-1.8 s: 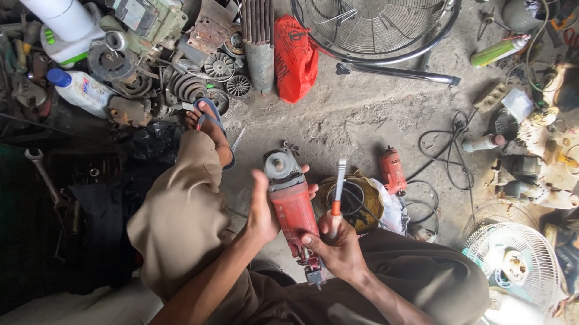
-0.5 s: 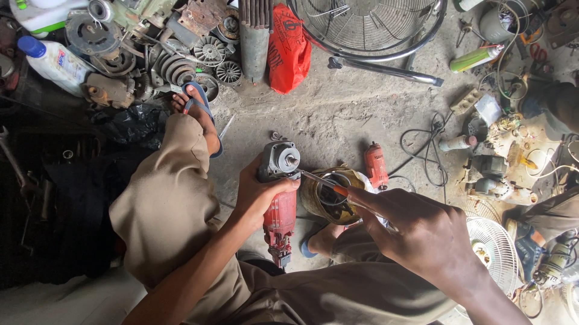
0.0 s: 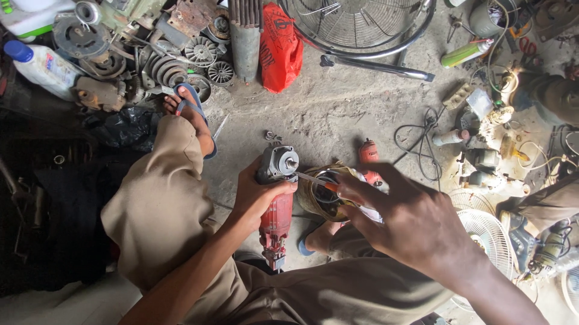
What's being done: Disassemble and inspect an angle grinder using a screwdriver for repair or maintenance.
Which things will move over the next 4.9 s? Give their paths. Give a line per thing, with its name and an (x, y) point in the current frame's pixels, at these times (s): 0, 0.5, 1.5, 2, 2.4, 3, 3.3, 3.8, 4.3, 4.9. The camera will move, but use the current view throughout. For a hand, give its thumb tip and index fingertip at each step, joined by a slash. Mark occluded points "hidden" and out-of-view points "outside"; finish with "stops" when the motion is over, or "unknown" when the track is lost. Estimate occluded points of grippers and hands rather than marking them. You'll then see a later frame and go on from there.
red angle grinder with grey metal head: (276, 206) (294, 217) (294, 221) (294, 222) (293, 228) (272, 206) (262, 198) (261, 204) (287, 213) (297, 194)
screwdriver with clear and orange handle: (337, 189) (354, 167) hidden hidden hidden (349, 184) (326, 186) (303, 178) (310, 164) (329, 169)
left hand: (297, 186)/(285, 169) (290, 161)/(299, 179) (292, 155)/(304, 180) (293, 161)/(303, 181) (297, 164)/(304, 182) (253, 161)/(273, 167) (226, 153)/(254, 152) (224, 177)/(251, 180) (285, 189)/(295, 184) (292, 199)/(298, 211)
right hand: (349, 208)/(340, 183) (387, 163)/(362, 150) (372, 185)/(349, 193) (388, 194)/(367, 207) (380, 226)/(372, 233) (388, 201)/(374, 192) (359, 195)/(350, 192) (298, 193)/(291, 187) (282, 181)/(289, 184) (340, 191)/(341, 194)

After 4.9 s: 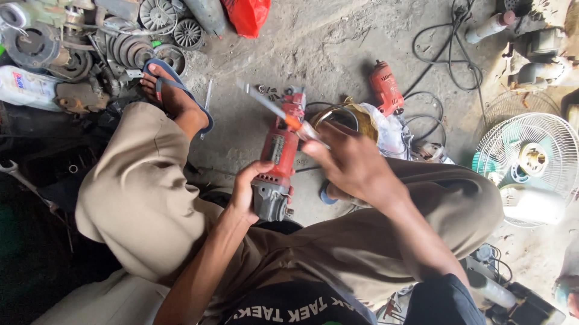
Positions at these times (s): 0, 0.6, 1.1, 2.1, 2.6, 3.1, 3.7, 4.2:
red angle grinder with grey metal head: (279, 155) (237, 146) (241, 147) (251, 149) (252, 153) (245, 151) stops
screwdriver with clear and orange handle: (293, 122) (299, 194) (295, 196) (300, 208) (297, 208) (292, 204) (290, 201) (293, 194)
left hand: (272, 162)/(285, 173) (222, 156)/(252, 157) (227, 160)/(256, 161) (240, 167)/(257, 157) (240, 163)/(258, 163) (234, 161)/(253, 163) (229, 160)/(248, 163) (233, 156)/(247, 159)
right hand: (308, 146)/(318, 147) (317, 201)/(301, 190) (310, 204)/(295, 191) (314, 205)/(291, 205) (304, 218)/(287, 204) (302, 222)/(282, 197) (301, 199)/(276, 198) (314, 210)/(288, 167)

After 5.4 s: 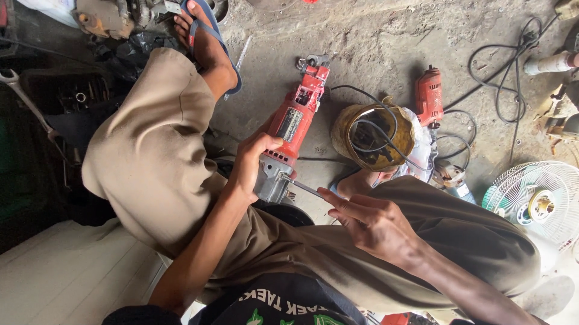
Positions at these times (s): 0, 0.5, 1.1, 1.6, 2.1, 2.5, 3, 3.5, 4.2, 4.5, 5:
screwdriver with clear and orange handle: (332, 200) (336, 198) (344, 199) (342, 196) (346, 186) (346, 175) (346, 173) (349, 176) stops
left hand: (286, 144)/(289, 138) (274, 140)/(294, 149) (279, 141)/(295, 149) (283, 142)/(292, 129) (281, 141)/(289, 127) (278, 137)/(282, 121) (277, 134)/(277, 118) (280, 137)/(281, 120) stops
right hand: (331, 212)/(319, 194) (326, 209)/(328, 185) (353, 206)/(344, 188) (345, 208)/(351, 194) (385, 197)/(387, 192) (394, 161)/(388, 166) (407, 153)/(388, 163) (413, 156)/(384, 161) (390, 186)/(388, 167) (402, 167)/(383, 166) (402, 172)/(385, 161)

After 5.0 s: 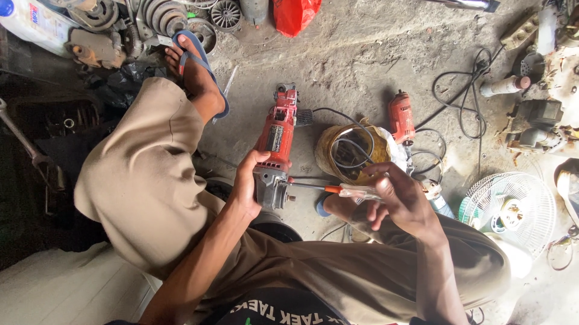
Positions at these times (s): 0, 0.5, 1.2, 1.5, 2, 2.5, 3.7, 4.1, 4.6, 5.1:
left hand: (271, 157)/(271, 143) (269, 155)/(272, 143) (269, 155)/(278, 147) (267, 155)/(278, 150) (268, 153)/(279, 151) stops
right hand: (380, 181)/(365, 174) (385, 177)/(366, 174) (370, 186)/(358, 180) (367, 192)/(363, 180) (361, 200)/(359, 177) (364, 196)/(360, 180) (369, 182)/(355, 186) (358, 205)/(358, 180) (357, 208)/(360, 179) (353, 211)/(361, 177)

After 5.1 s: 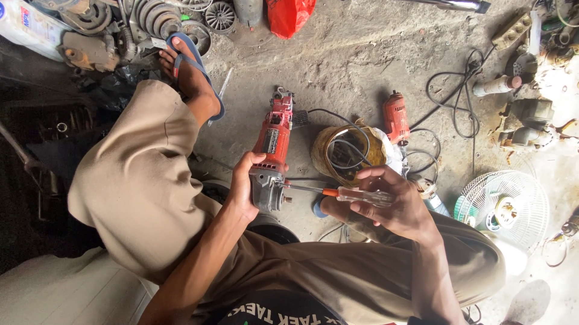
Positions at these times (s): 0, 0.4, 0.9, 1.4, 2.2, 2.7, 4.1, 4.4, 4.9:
right hand: (350, 211)/(357, 177) (359, 191)/(351, 180) (378, 173)/(354, 172) (364, 185)/(358, 171) (353, 204)/(359, 177) (361, 195)/(356, 179) (380, 171)/(362, 178) (355, 210)/(366, 189) (347, 212)/(360, 185)

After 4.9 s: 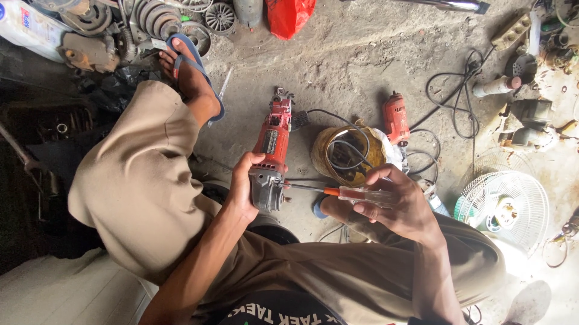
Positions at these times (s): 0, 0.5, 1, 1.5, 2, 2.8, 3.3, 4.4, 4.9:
red angle grinder with grey metal head: (273, 150) (272, 150) (271, 151) (271, 151) (271, 150) (272, 151) (273, 151) (290, 152) (283, 150)
screwdriver with clear and orange handle: (334, 191) (333, 192) (334, 191) (333, 192) (333, 194) (333, 194) (333, 197) (316, 164) (326, 157)
left hand: (266, 155)/(276, 157) (264, 152)/(276, 156) (266, 152)/(276, 155) (265, 154)/(276, 157) (265, 152)/(275, 155) (264, 151)/(276, 155) (265, 155)/(277, 157) (287, 162)/(279, 134) (274, 155)/(288, 161)
right hand: (347, 213)/(359, 186) (354, 205)/(366, 185) (357, 209)/(367, 183) (355, 206)/(361, 184) (366, 187)/(356, 179) (358, 211)/(353, 183) (349, 214)/(342, 191) (303, 189)/(308, 192) (310, 183)/(307, 190)

